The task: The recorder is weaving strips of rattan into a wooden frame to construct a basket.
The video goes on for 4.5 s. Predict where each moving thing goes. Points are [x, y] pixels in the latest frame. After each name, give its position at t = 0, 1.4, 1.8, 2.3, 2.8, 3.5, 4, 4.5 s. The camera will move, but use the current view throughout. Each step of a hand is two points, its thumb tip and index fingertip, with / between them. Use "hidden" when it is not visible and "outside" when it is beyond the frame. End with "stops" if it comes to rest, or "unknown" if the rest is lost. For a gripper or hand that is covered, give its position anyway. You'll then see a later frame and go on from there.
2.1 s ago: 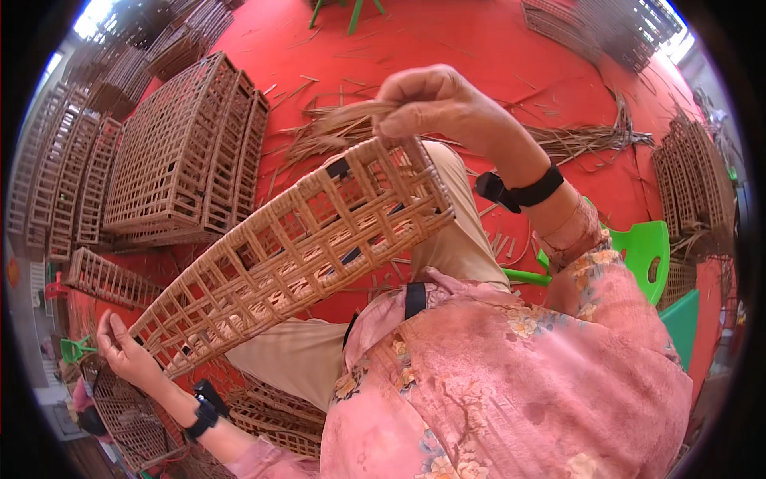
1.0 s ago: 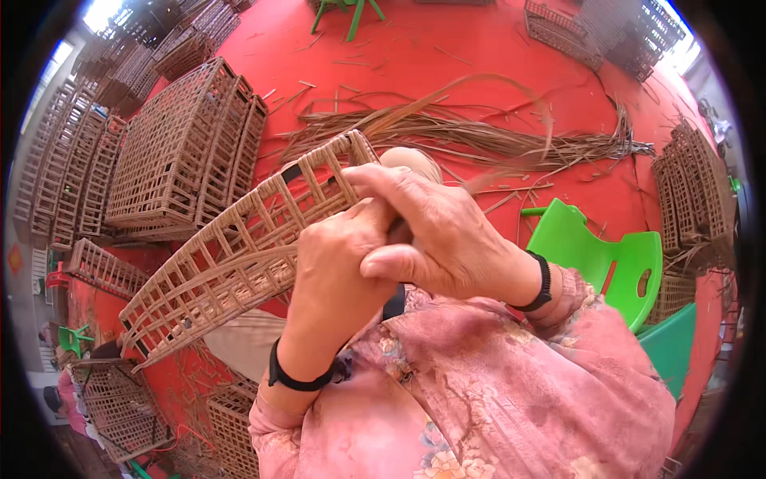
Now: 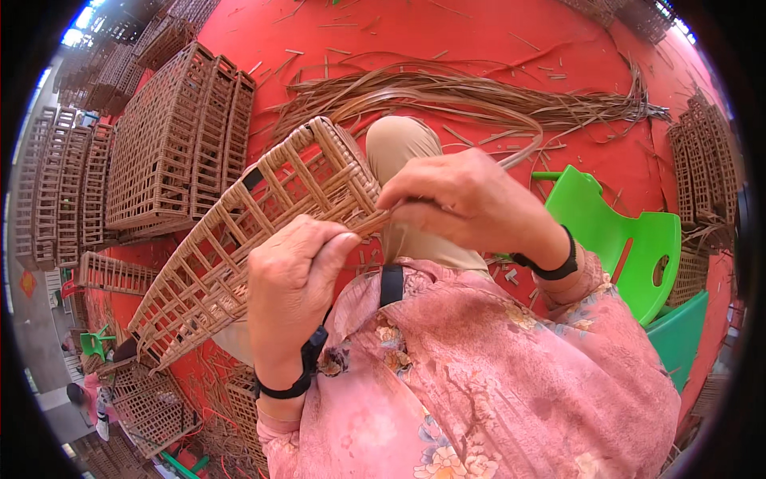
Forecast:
woven rattan basket frame: [245, 234] [239, 233] [239, 249] [290, 222] [360, 175] [302, 195] [212, 276] [214, 270]
long rattan strip: [503, 120] [359, 105] [353, 107] [376, 74] [370, 71] [362, 68] hidden hidden
left hand: [349, 239]/[341, 237] [309, 164]/[298, 142] [316, 166]/[300, 144] [294, 164]/[279, 145] [289, 134]/[280, 118] [281, 148]/[274, 133] [338, 133]/[328, 118] [338, 141]/[325, 125]
right hand: [398, 213]/[397, 202] [365, 137]/[379, 137] [357, 144]/[368, 140] [341, 147]/[354, 158] [312, 134]/[324, 126] [323, 142]/[328, 141] [378, 113]/[399, 122] [363, 133]/[366, 131]

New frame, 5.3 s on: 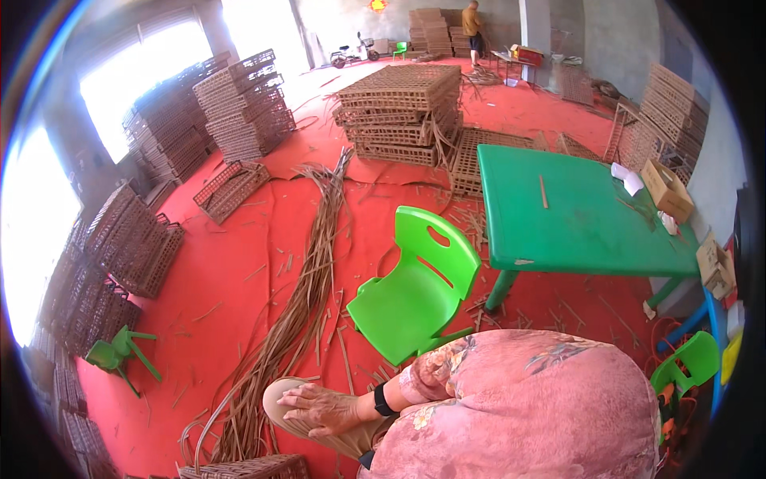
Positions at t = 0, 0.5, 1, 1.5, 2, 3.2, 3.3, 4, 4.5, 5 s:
woven rattan basket frame: [245, 468] [233, 469] [220, 469] [235, 471] [250, 473] [258, 469] [258, 468] [251, 470] outside outside
long rattan strip: [209, 425] [206, 425] [208, 430] [215, 428] [222, 426] [226, 425] [227, 424] [228, 424] [237, 454] outside
right hand: [315, 435]/[288, 415] [316, 419]/[291, 391] [313, 419]/[288, 392] [312, 421]/[287, 394] [313, 420]/[288, 393] [313, 422]/[289, 394] [312, 422]/[288, 394] [313, 423]/[289, 396] [259, 408]/[247, 392] outside

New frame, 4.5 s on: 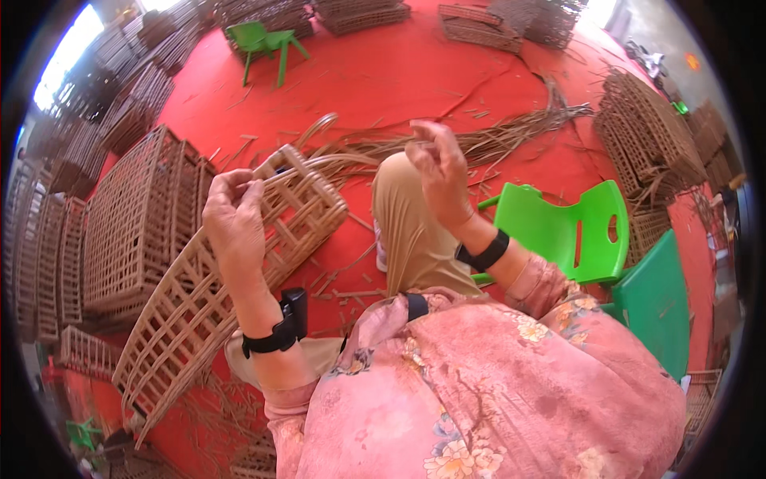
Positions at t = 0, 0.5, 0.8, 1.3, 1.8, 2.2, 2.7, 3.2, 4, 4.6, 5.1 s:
woven rattan basket frame: [215, 287] [215, 287] [215, 287] [218, 302] [209, 313] [206, 322] [243, 279] [244, 281] [194, 331] [224, 308] [224, 316]
long rattan strip: [335, 159] [251, 220] [282, 197] [287, 212] [263, 233] [256, 238] [256, 242] [336, 172] [155, 312] [224, 275] [219, 295]
left hand: [253, 183]/[247, 179] [223, 221]/[214, 219] [265, 217]/[256, 211] [265, 226]/[255, 208] [245, 245]/[233, 239] [232, 262]/[224, 251] [230, 262]/[216, 256] [225, 259]/[210, 257] [116, 350]/[106, 354] [209, 290]/[192, 285] [196, 293]/[185, 286]
right hand: [409, 151]/[413, 131] [272, 209]/[267, 202] [301, 189]/[304, 187] [305, 208]/[315, 200] [278, 216]/[277, 203] [274, 210]/[266, 201] [283, 230]/[270, 217] [336, 183]/[328, 181] [191, 302]/[175, 273] [237, 268]/[254, 259] [227, 278]/[238, 264]

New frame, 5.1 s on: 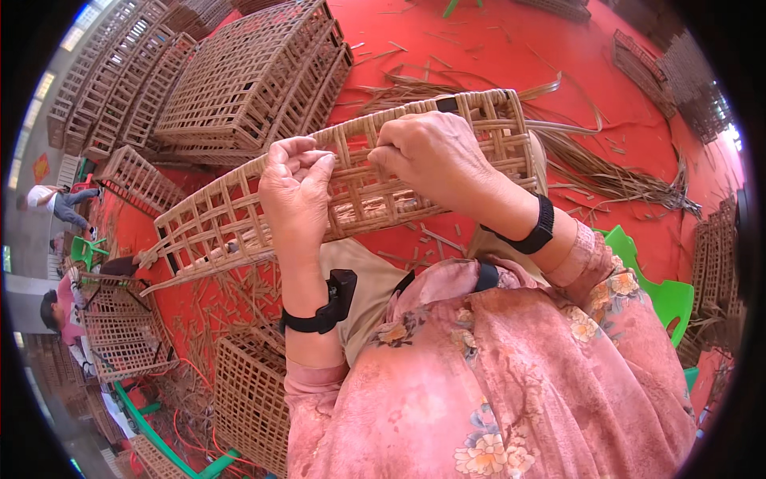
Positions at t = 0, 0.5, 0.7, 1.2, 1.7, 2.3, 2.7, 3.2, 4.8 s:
woven rattan basket frame: [345, 194] [330, 192] [328, 190] [324, 192] [335, 186] [364, 174] [364, 178] [354, 186] [364, 185]
long rattan strip: [353, 170] [340, 177] [328, 177] [322, 176] [465, 138] [322, 170] [316, 174] [338, 180] [352, 172]
left hand: [326, 157]/[315, 144] [296, 168]/[292, 166] [278, 179]/[278, 167] [272, 180]/[274, 168] [269, 174]/[269, 170] [123, 286]/[120, 292] [107, 260]/[100, 257] [253, 197]/[242, 191] [206, 185]/[209, 196]
right hand: [377, 157]/[392, 151] [366, 158]/[364, 153] [364, 155]/[357, 153] [361, 150]/[353, 152] [351, 156]/[344, 149] [545, 154]/[541, 134] [511, 108]/[504, 85] [529, 117]/[518, 89] [481, 117]/[467, 84]

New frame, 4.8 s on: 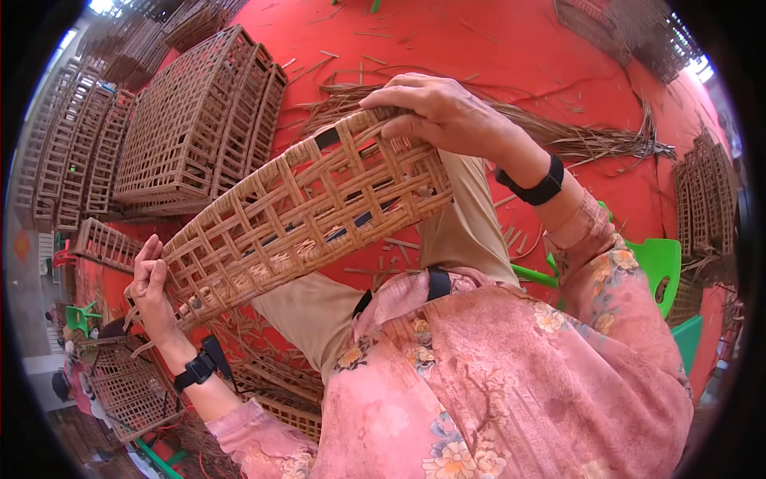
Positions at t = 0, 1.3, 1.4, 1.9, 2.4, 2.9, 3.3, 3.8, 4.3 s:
woven rattan basket frame: [305, 216] [289, 214] [288, 208] [280, 212] [275, 215] [272, 212] [270, 217] [273, 205] [284, 213]
long rattan strip: [287, 210] [231, 204] [224, 209] [214, 217] [211, 216] [205, 212] [207, 210] [220, 192] [264, 162]
left hand: [158, 259]/[164, 266] [160, 231]/[166, 246] [159, 229]/[165, 243] [164, 226]/[170, 239] [166, 224]/[171, 237] [166, 217]/[171, 231] [170, 214]/[174, 229] [184, 197]/[172, 188] [248, 192]/[247, 165]
right hand: [389, 133]/[367, 101] [303, 158]/[302, 134] [275, 166]/[264, 130] [273, 183]/[271, 162] [266, 185]/[276, 166] [248, 205]/[236, 177] [247, 194]/[246, 179] [234, 180]/[241, 167] [297, 162]/[300, 152]

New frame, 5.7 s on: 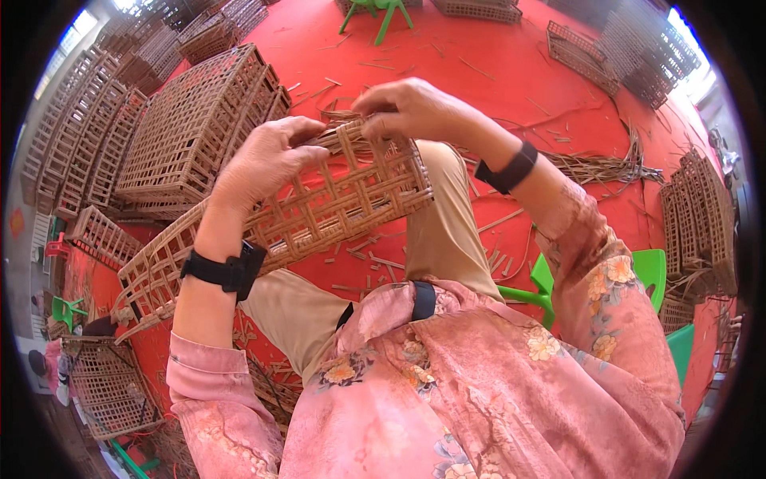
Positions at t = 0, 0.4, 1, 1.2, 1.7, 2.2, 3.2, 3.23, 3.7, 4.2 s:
woven rattan basket frame: [287, 216] [288, 220] [301, 215] [307, 205] [306, 202] [256, 223] [389, 143] [387, 146] [418, 145] [417, 156]
long rattan strip: [341, 120] [339, 119] [378, 109] [380, 111] [370, 115] [370, 111] [370, 101] [377, 104] [397, 91] [394, 106]
left hand: [319, 154]/[326, 135] [331, 147]/[335, 124] [365, 138]/[368, 115] [378, 134]/[372, 112] [371, 129]/[369, 123] [227, 133]/[228, 121] [344, 147]/[314, 115] [346, 144]/[321, 115] [304, 123]/[318, 150] [295, 123]/[295, 151]
right hand: [367, 131]/[357, 112] [354, 142]/[349, 123] [402, 126]/[385, 115] [401, 128]/[382, 108] [396, 128]/[380, 112] [376, 147]/[401, 95] [535, 64]/[543, 42] [537, 65]/[545, 43] [542, 62]/[548, 46] [538, 62]/[554, 54]

